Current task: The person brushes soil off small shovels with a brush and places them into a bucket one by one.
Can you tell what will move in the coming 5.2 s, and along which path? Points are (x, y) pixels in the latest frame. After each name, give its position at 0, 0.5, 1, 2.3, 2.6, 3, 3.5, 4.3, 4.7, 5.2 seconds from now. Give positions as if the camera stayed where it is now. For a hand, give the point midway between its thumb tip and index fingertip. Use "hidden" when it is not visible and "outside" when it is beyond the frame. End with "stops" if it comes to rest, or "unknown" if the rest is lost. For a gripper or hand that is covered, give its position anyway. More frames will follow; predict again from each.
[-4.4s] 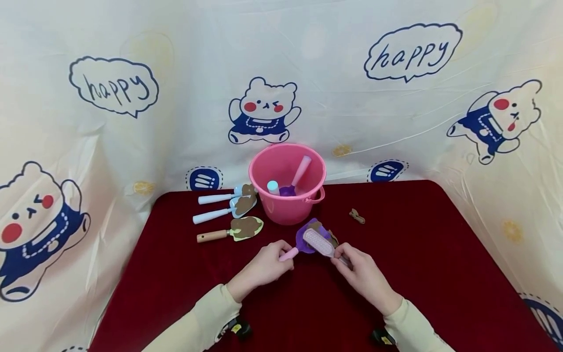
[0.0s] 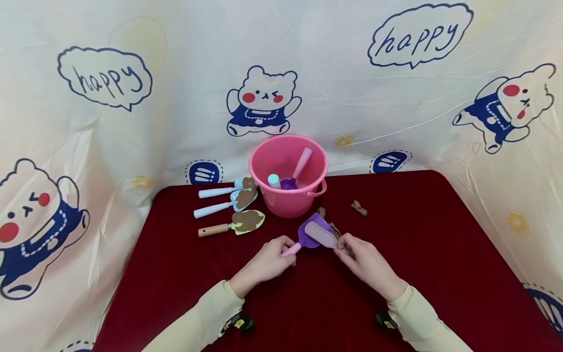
pink scrub brush: (329, 241) (347, 229) (335, 240) (336, 236) (343, 229) (343, 231) (341, 233) (341, 234) (342, 236) (331, 254)
right hand: (330, 253) (345, 239) (336, 252) (337, 247) (342, 243) (341, 245) (340, 247) (340, 248) (339, 245) (327, 262)

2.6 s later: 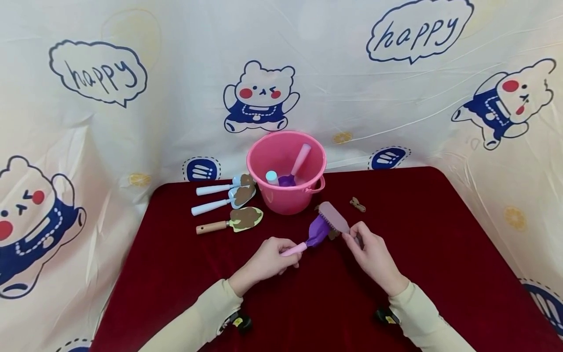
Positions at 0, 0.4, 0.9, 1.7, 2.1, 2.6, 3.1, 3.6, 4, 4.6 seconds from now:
purple shovel with pink handle: (312, 239) (313, 238) (313, 236) (310, 238) (305, 236) (310, 232) (315, 232) (312, 222) (294, 172) (293, 180)
pink scrub brush: (341, 226) (341, 229) (339, 230) (339, 231) (340, 233) (329, 251) (332, 246) (346, 229) (348, 232) (342, 242)
left hand: (293, 258) (293, 255) (294, 251) (291, 253) (283, 249) (287, 246) (289, 249) (286, 238) (266, 192) (281, 176)
right hand: (340, 240) (339, 242) (338, 244) (338, 245) (338, 242) (325, 259) (326, 251) (340, 240) (341, 241) (336, 253)

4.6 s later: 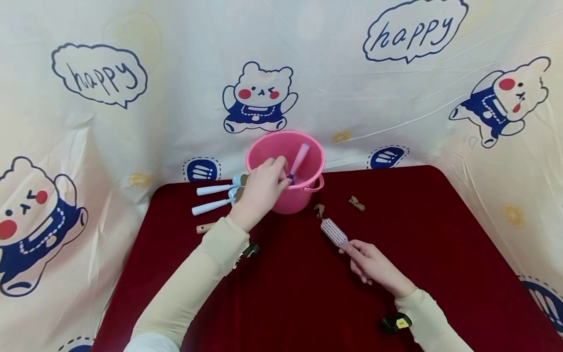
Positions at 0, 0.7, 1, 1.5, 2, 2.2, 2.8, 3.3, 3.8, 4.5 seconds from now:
purple shovel with pink handle: (289, 178) (296, 165) stops
pink scrub brush: (340, 241) (337, 242) (336, 243) (336, 244) (336, 244) (335, 246) (335, 238) (329, 241) (317, 238) (317, 238)
green shovel with wooden handle: (204, 229) (204, 229) (204, 229) (204, 229) (237, 220) (237, 221) (241, 222) (269, 229) (291, 234) (298, 235)
left hand: (280, 176) (264, 182) (246, 202) (222, 221) (214, 226) (213, 232) (223, 234) (247, 242) (271, 246) (277, 250)
right hand: (335, 251) (331, 255) (330, 256) (331, 255) (330, 256) (329, 258) (328, 246) (328, 247) (316, 250) (314, 251)

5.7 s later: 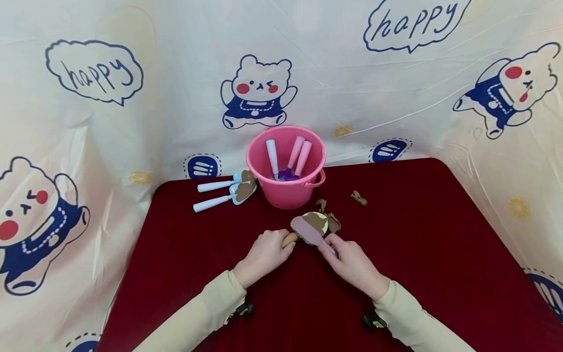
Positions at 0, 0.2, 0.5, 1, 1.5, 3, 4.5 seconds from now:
pink scrub brush: (315, 238) (320, 233) (321, 233) (327, 231) (327, 228) (314, 237) (327, 228)
right hand: (315, 250) (319, 247) (320, 248) (326, 245) (327, 244) (315, 249) (327, 243)

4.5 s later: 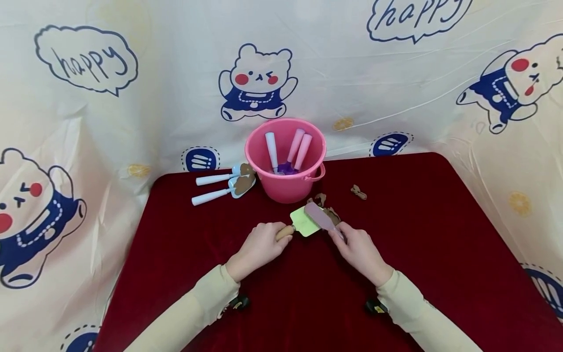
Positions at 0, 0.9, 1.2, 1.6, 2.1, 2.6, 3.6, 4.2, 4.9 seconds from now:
pink scrub brush: (326, 223) (326, 222) (331, 219) (324, 225) (321, 230) (342, 220) (327, 230) (333, 223) (336, 220)
right hand: (326, 238) (326, 236) (328, 233) (324, 239) (323, 244) (337, 230) (322, 242) (328, 236) (334, 235)

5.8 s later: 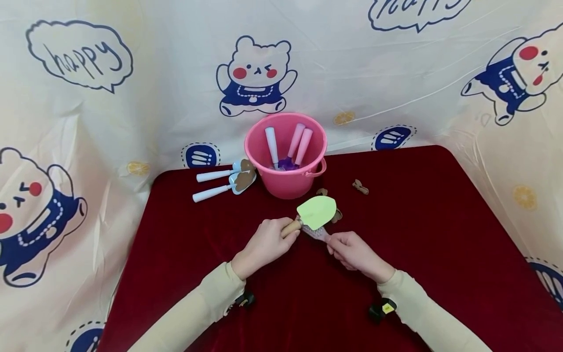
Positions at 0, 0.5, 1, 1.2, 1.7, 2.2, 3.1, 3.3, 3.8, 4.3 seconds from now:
pink scrub brush: (322, 235) (324, 231) (329, 226) (333, 222) (342, 217) (351, 211) (356, 217) (354, 218) (352, 220) (346, 220)
green shovel with wooden handle: (307, 218) (307, 215) (306, 213) (306, 214) (307, 217) (297, 200) (268, 161) (267, 161) (272, 163) (301, 165)
left hand: (288, 235) (287, 232) (287, 230) (287, 231) (288, 234) (277, 214) (258, 154) (258, 154) (262, 155) (249, 160)
right hand: (321, 247) (324, 241) (328, 238) (332, 235) (340, 231) (350, 227) (354, 233) (353, 234) (351, 236) (346, 237)

